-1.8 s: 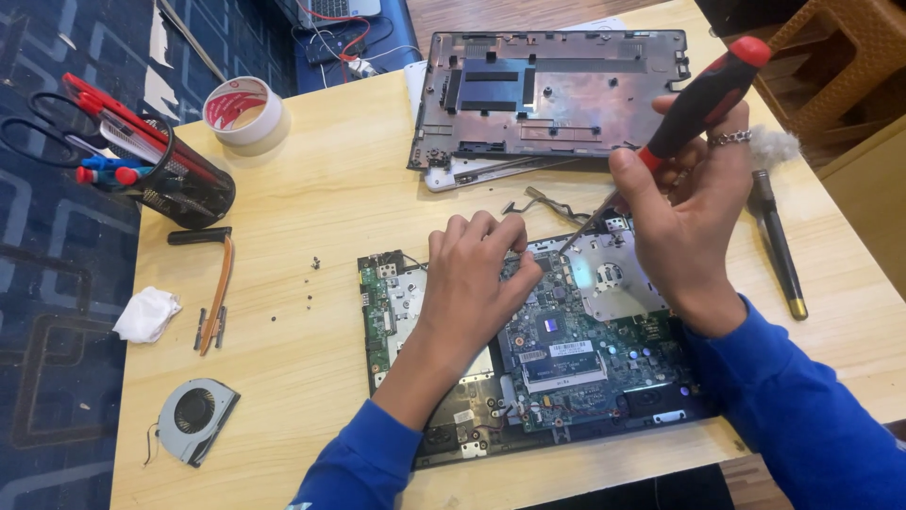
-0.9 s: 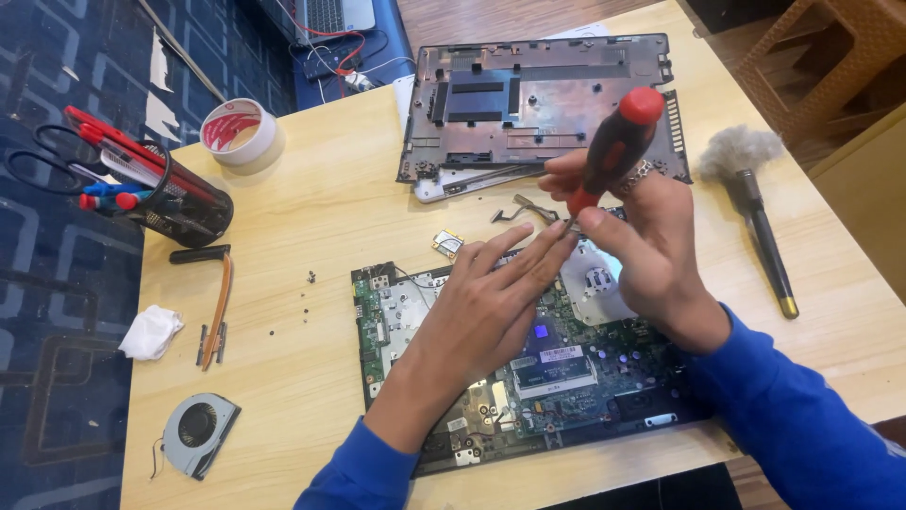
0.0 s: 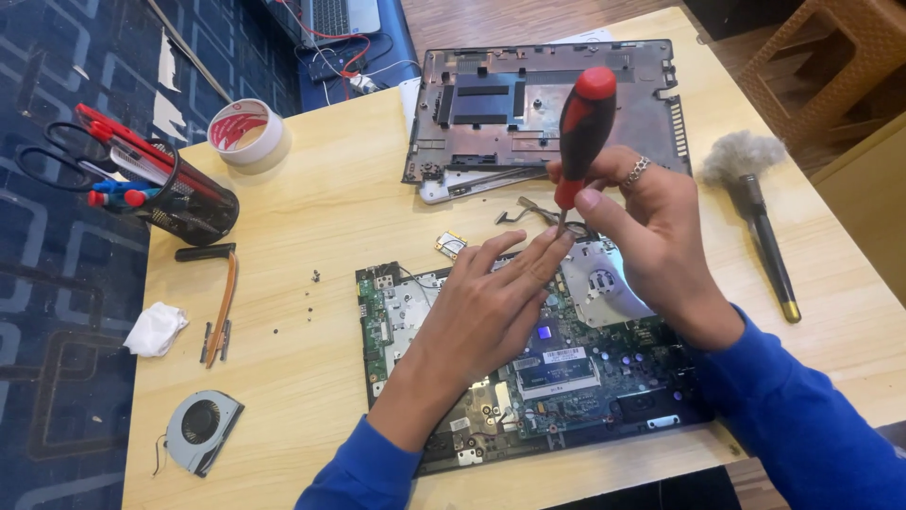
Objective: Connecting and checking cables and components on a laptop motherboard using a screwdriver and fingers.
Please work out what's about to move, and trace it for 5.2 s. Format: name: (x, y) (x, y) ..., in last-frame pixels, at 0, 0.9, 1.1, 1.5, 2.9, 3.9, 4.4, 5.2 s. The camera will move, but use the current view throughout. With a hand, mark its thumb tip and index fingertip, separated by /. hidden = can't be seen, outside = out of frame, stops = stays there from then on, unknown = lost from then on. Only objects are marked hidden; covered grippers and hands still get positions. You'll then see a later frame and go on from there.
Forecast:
red and black screwdriver: (578, 156) (573, 161) (583, 165) (590, 165) (579, 167) (581, 169) (570, 182) (561, 177)
left hand: (534, 296)/(568, 235) (539, 296)/(568, 238) (539, 296)/(568, 241) (542, 296)/(570, 243) (543, 296)/(566, 251) (555, 289)/(567, 251) stops
right hand: (577, 193)/(555, 177) (570, 195)/(546, 181) (549, 213)/(565, 178) (548, 212)/(571, 183) (556, 211)/(569, 196) (545, 213)/(571, 178) (549, 219)/(540, 193) (562, 210)/(548, 191)

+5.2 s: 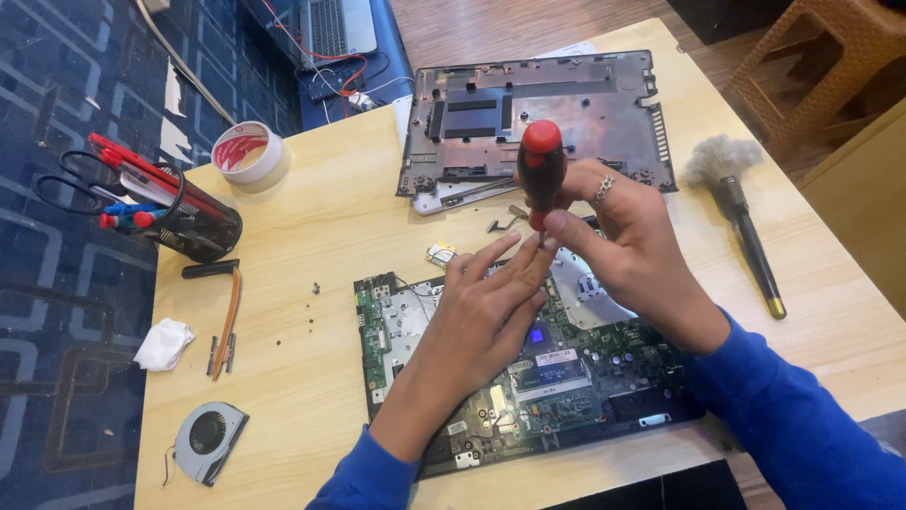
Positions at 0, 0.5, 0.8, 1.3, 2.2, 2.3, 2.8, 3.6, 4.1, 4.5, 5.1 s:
red and black screwdriver: (542, 184) (557, 178) (549, 177) (555, 181) (564, 187) (584, 176) (596, 189) (602, 177) (592, 180) (594, 184) (594, 187)
tiny screw: (309, 305) (309, 305) (309, 305) (309, 305) (309, 305) (309, 305) (309, 305) (374, 289) (423, 278) (476, 297) (470, 293)
left hand: (542, 297)/(556, 239) (545, 299)/(560, 243) (541, 302)/(557, 240) (549, 275)/(534, 260) (544, 251)/(548, 242) (493, 241)/(496, 230) (272, 292)/(282, 291) (303, 305)/(309, 303) (419, 286)/(406, 281) (477, 299)/(467, 290) (463, 290)/(459, 285)
right hand: (544, 215)/(530, 198) (522, 227)/(548, 185) (545, 218)/(530, 188) (529, 221)/(550, 200) (529, 224)/(548, 202) (543, 202)/(563, 191) (551, 209)/(556, 195) (565, 195)/(559, 188) (574, 179)/(566, 173) (576, 186)/(572, 179) (569, 194)/(576, 182)

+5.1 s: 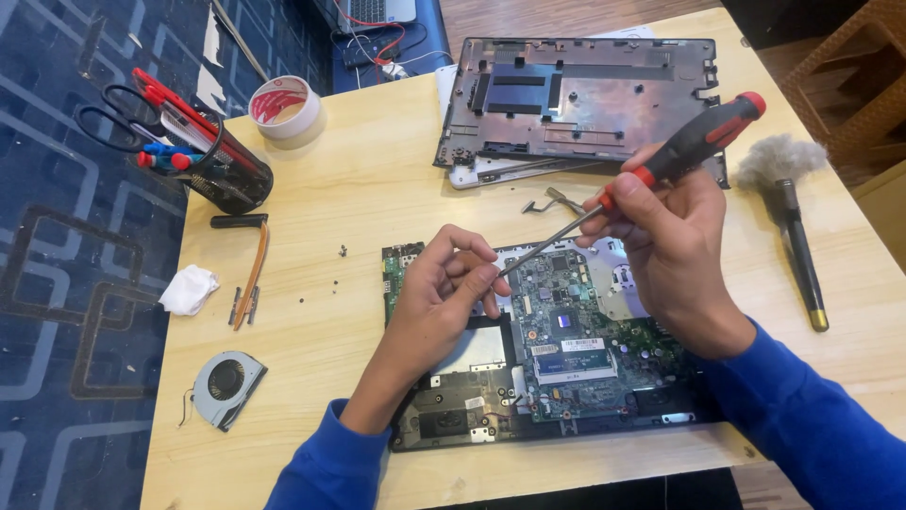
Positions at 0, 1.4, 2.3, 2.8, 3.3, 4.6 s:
red and black screwdriver: (647, 176) (613, 209) (597, 228) (585, 251) (564, 248) (548, 276)
tiny screw: (500, 273) (534, 330) (531, 337) hidden hidden hidden
left hand: (495, 269)/(492, 263) (517, 300)/(511, 282) (521, 320)/(528, 294) (556, 337)/(539, 314) (542, 327)/(542, 323) (549, 341)/(541, 321)
right hand: (620, 180)/(627, 169) (576, 231)/(585, 210) (555, 260)/(566, 234) (531, 301)/(560, 258) (570, 281)/(531, 265) (537, 328)/(515, 295)

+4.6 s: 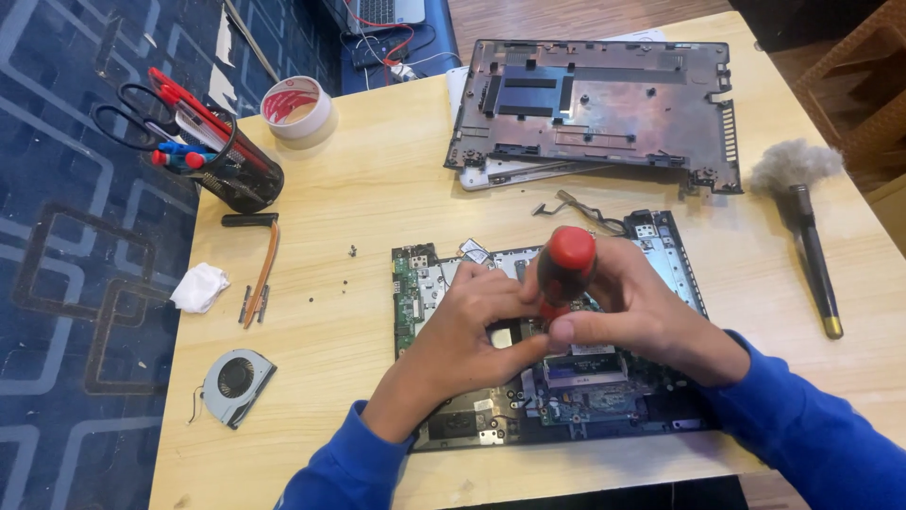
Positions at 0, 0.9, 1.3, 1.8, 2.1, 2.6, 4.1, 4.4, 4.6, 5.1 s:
red and black screwdriver: (561, 279) (570, 252) (556, 253) (545, 291) (564, 323) (565, 299) (589, 223) (597, 218) (599, 217) (614, 219)
open laptop chassis with motherboard: (556, 339) (556, 339) (556, 339) (556, 339) (556, 339) (556, 339) (556, 339) (549, 331) (540, 319) (530, 310)
left hand: (560, 344)/(552, 323) (560, 337)/(551, 329) (559, 339)/(547, 335) (563, 338)/(545, 335) (554, 342)/(539, 345) (564, 341)/(566, 340) (566, 336)/(552, 312) (550, 325)/(540, 303) (542, 316)/(536, 293) (516, 271)/(525, 269)
right hand: (550, 331)/(527, 297) (557, 306)/(537, 273) (561, 295)/(532, 275) (559, 329)/(525, 308) (564, 342)/(533, 325) (555, 344)/(517, 301) (551, 259)/(543, 235) (551, 251)/(548, 221) (555, 248)/(549, 219) (562, 246)/(554, 222)

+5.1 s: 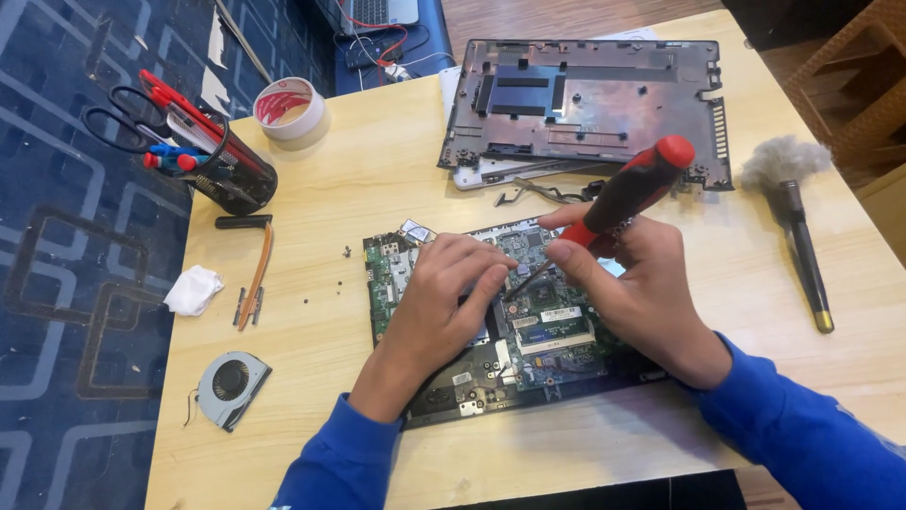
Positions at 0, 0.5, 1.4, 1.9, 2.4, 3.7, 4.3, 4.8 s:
red and black screwdriver: (603, 215) (593, 229) (594, 233) stops
left hand: (507, 269)/(517, 266) (498, 288)/(529, 290) (506, 295)/(530, 292) (512, 298)/(533, 291) (515, 297)/(533, 290) (525, 301)/(534, 286) stops
right hand: (552, 243)/(544, 219) (546, 259)/(541, 235) (546, 261)/(539, 239) (546, 264)/(540, 237) (544, 268)/(538, 239) (547, 269)/(535, 239) stops

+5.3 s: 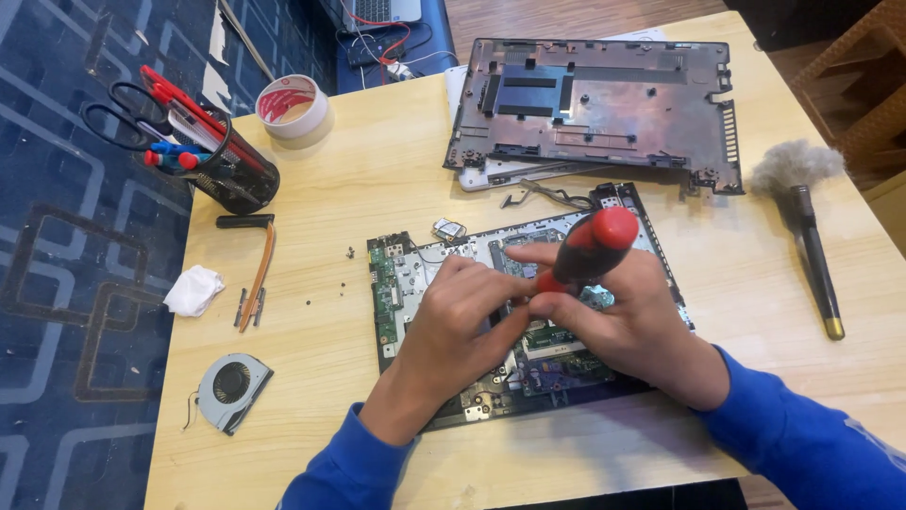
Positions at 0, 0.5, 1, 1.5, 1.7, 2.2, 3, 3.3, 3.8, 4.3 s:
red and black screwdriver: (575, 264) (570, 270) (560, 235) (585, 223) (594, 210) (637, 181) (736, 173) (721, 188) (728, 191) (731, 197)
tiny screw: (307, 302) (307, 302) (307, 302) hidden hidden hidden (558, 222) (552, 248) (552, 245) (547, 241)
left hand: (540, 306)/(543, 290) (534, 305)/(528, 308) (536, 306)/(534, 287) (416, 244)/(418, 236) (297, 269)/(306, 270) (300, 300)/(306, 305) (543, 213)/(549, 235) (540, 239)/(543, 265) stops
right hand: (533, 299)/(520, 248) (527, 311)/(529, 276) (558, 284)/(552, 237) (570, 261)/(570, 225) (581, 245)/(587, 205) (617, 220)/(625, 186) (735, 159)/(746, 157) (706, 184)/(725, 161) (719, 188)/(737, 171) (719, 191)/(744, 174)

